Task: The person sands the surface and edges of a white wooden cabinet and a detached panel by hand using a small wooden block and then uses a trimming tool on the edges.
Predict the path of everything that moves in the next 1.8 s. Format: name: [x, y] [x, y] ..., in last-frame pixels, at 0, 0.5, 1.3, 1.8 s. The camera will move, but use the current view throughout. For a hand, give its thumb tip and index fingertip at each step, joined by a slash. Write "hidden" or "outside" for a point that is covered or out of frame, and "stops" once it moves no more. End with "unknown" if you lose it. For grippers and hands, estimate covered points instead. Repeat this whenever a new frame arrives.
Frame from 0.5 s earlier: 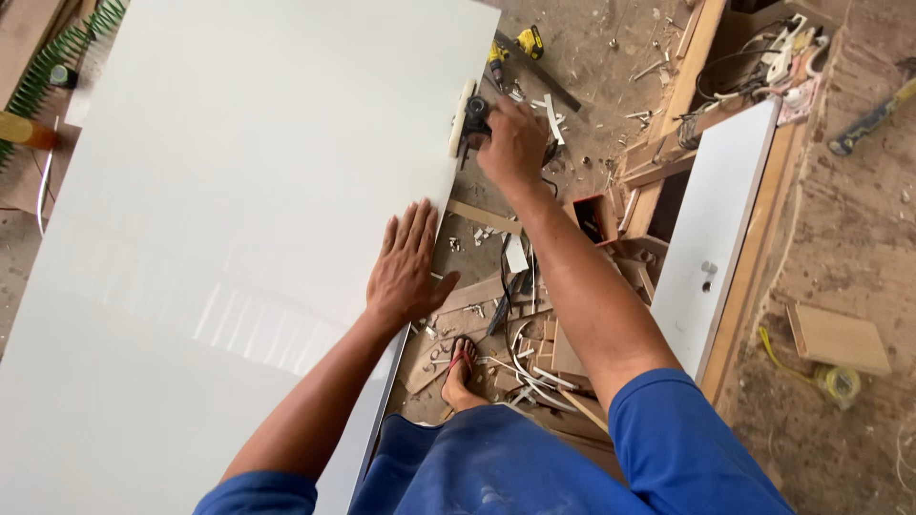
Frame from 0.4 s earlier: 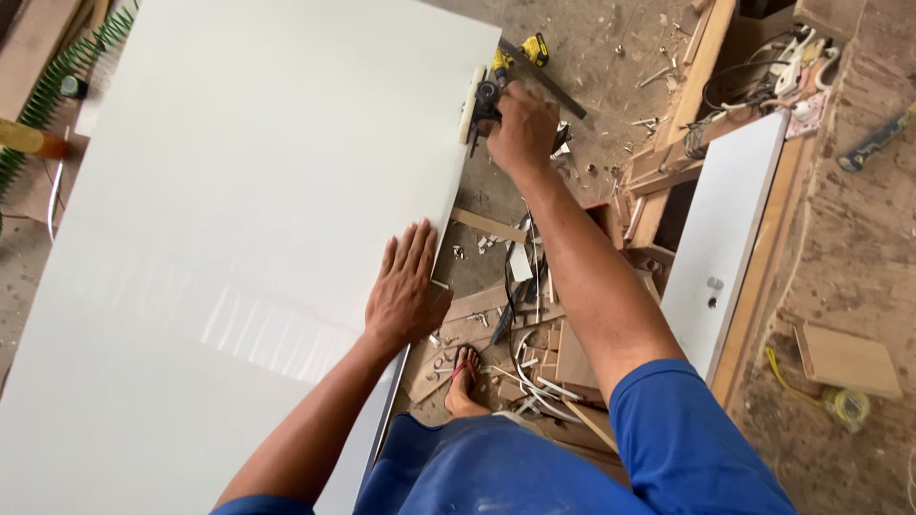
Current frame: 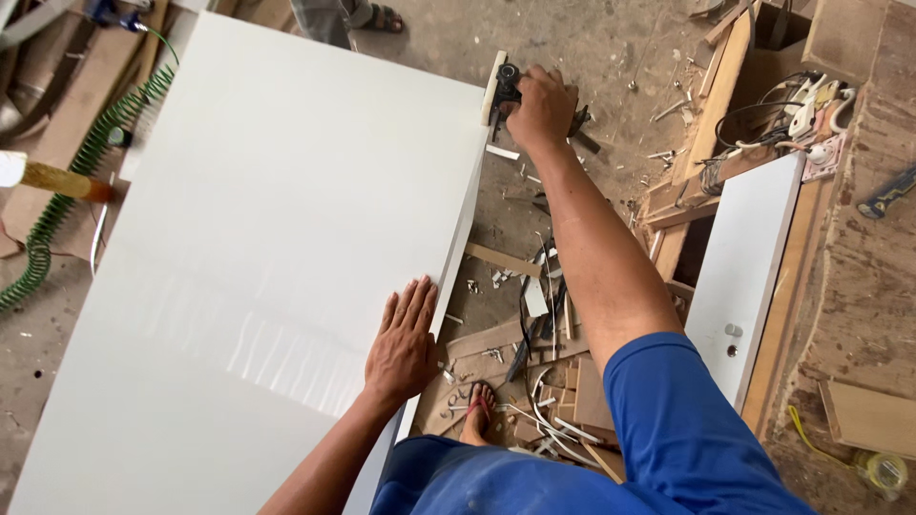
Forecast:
black and cream edge trimmer: [502, 87] [557, 197] [688, 372] outside
left hand: [431, 338]/[436, 286] [422, 339]/[428, 298] [504, 303]/[502, 299] [512, 337]/[514, 359]
right hand: [521, 107]/[518, 94] [554, 208]/[569, 208] [694, 389]/[708, 377] outside

